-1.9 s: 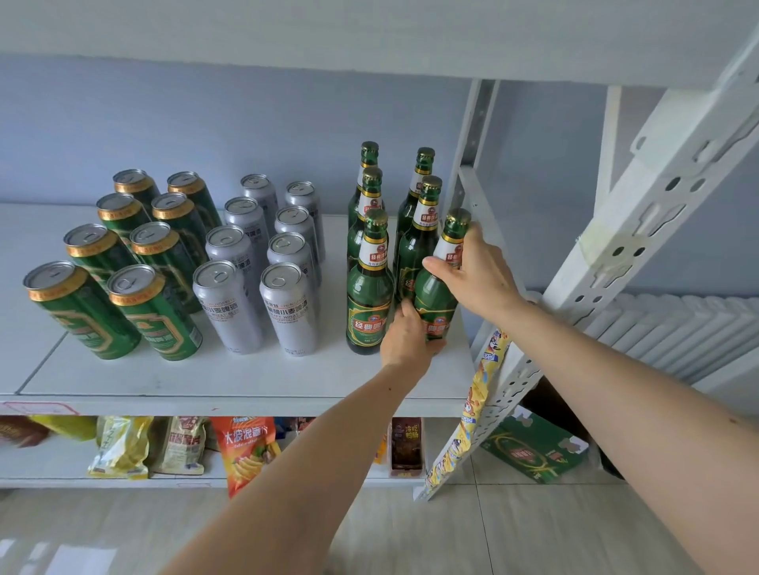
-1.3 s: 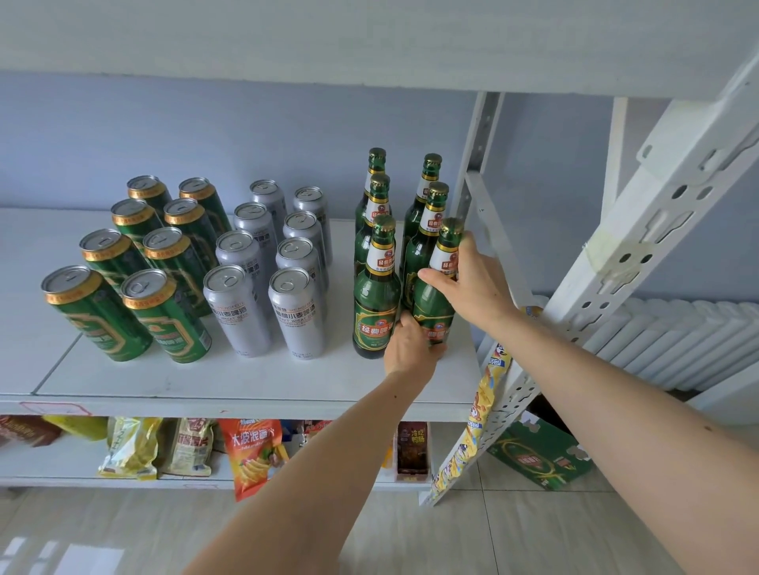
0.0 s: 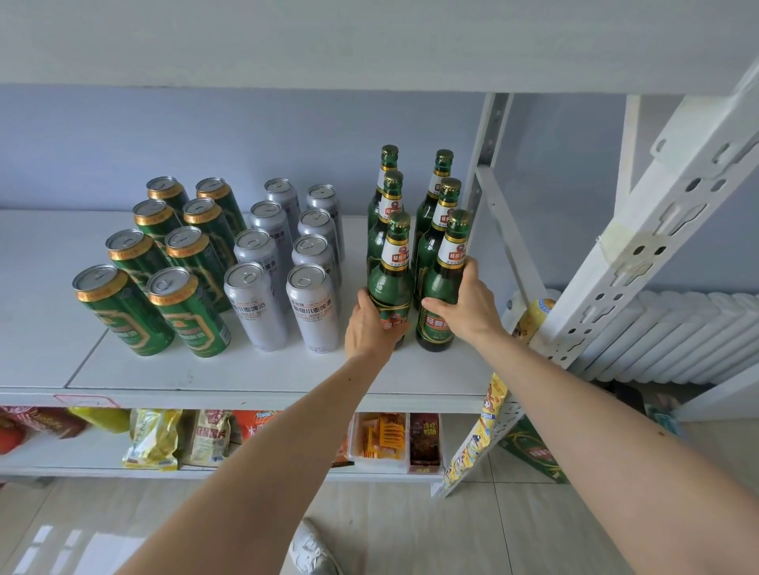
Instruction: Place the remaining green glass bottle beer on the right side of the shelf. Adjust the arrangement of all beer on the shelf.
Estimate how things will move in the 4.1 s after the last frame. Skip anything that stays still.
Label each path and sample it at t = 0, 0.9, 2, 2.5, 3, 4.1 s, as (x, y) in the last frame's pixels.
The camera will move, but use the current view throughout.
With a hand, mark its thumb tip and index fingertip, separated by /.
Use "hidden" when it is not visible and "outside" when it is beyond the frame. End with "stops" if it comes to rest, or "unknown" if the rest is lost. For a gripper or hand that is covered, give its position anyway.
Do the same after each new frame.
green glass beer bottle: (441, 290) (433, 265) stops
green glass beer bottle: (390, 287) (362, 294) stops
left hand: (407, 323)/(374, 301) (336, 345)/(321, 329) (258, 305)/(242, 274) (257, 309)/(242, 274) (245, 249)/(234, 228) (267, 257)/(267, 240)
right hand: (420, 301)/(453, 264) (396, 301)/(464, 271) (277, 302)/(317, 284) (270, 305)/(316, 286) (285, 246)/(322, 240) (290, 261)/(313, 244)

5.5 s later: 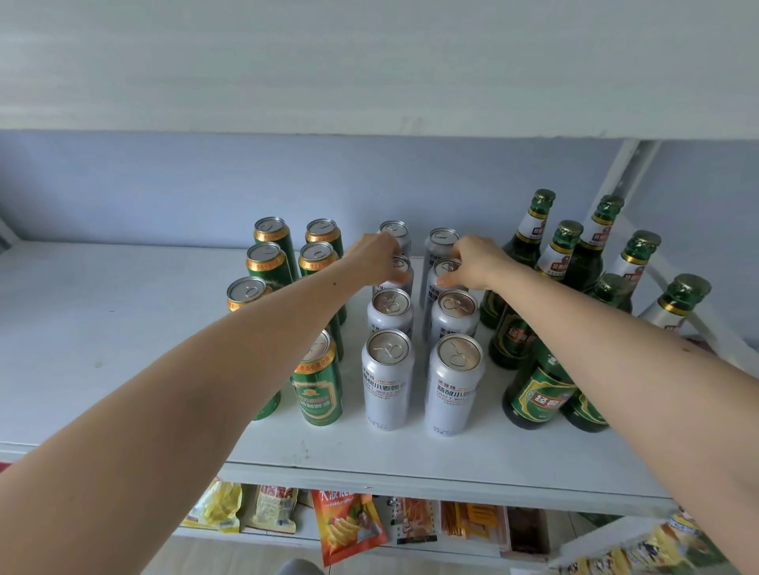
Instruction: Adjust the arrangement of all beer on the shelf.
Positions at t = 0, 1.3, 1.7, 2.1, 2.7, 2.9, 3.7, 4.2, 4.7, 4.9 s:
green and gold beer can: (267, 407) (267, 407) (267, 407) (267, 407) (267, 407) (236, 379) (241, 376) stops
left hand: (410, 275)/(393, 261) (404, 244)/(387, 241) (405, 241)/(389, 239) (356, 227)/(347, 210) (247, 340)/(241, 321) (235, 371)/(245, 326) (234, 367)/(244, 326) (233, 291)/(230, 276) (255, 306)/(262, 275) (256, 308)/(261, 275)
right hand: (434, 282)/(453, 260) (432, 247)/(447, 239) (435, 243)/(448, 234) (405, 232)/(411, 219) (271, 342)/(301, 302) (272, 390)/(289, 325) (281, 378)/(287, 328) (282, 309)/(307, 281) (297, 311)/(308, 273) (294, 311)/(306, 270)

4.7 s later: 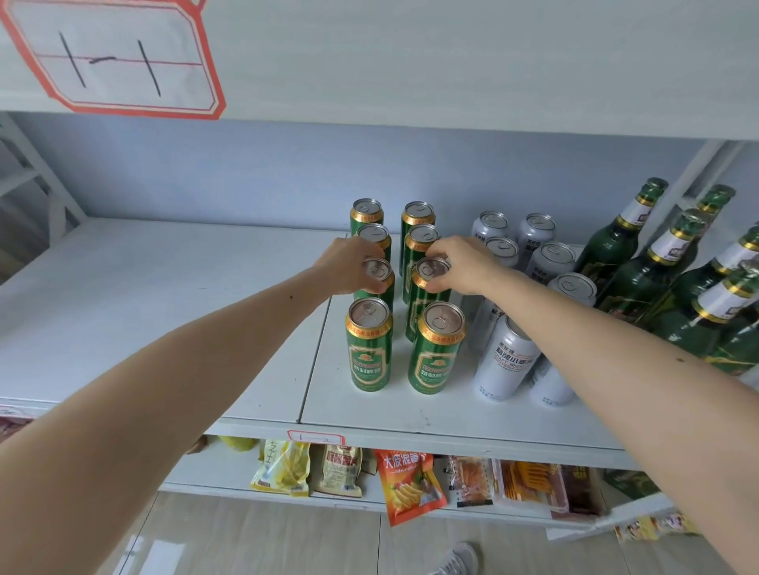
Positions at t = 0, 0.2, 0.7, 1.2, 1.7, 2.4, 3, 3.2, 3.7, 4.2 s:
green and gold beer can: (366, 213) (366, 213) (366, 213) (366, 213) (370, 215) (382, 216) stops
left hand: (385, 285)/(383, 256) (385, 287)/(382, 256) (388, 239)/(380, 217) (389, 227)/(376, 208) (380, 213)/(372, 209) (390, 216)/(378, 196) (389, 211)/(373, 195) (384, 207)/(372, 198) (382, 208)/(375, 206) (382, 207)/(371, 197)
right hand: (424, 291)/(426, 255) (421, 290)/(423, 252) (413, 244)/(427, 222) (407, 239)/(423, 227) (399, 219)/(418, 212) (415, 219)/(429, 214) (419, 209)/(432, 198) (414, 213)/(430, 209) (407, 210)/(425, 211) (410, 206)/(424, 196)

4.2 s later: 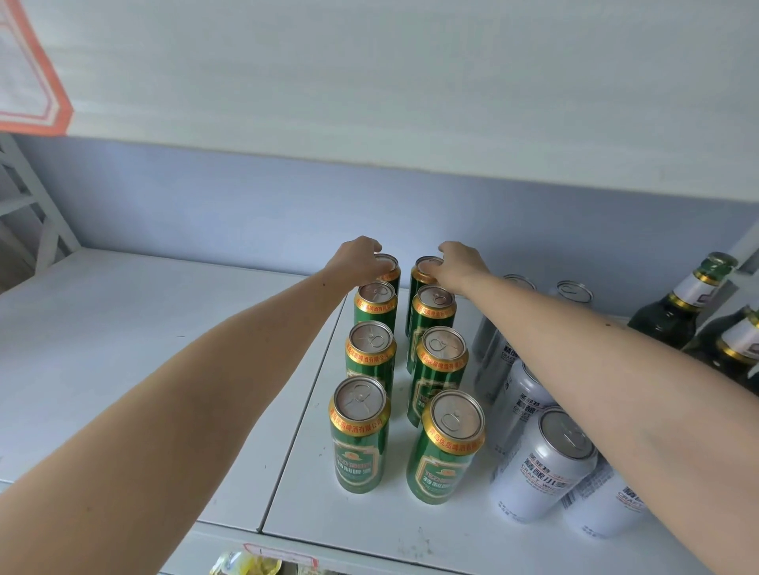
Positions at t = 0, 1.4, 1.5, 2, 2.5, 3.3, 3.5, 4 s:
left hand: (390, 262)/(379, 249) (702, 356)/(652, 302) (756, 371)/(690, 313) outside outside outside outside outside
right hand: (422, 263)/(439, 252) outside outside outside outside outside outside outside

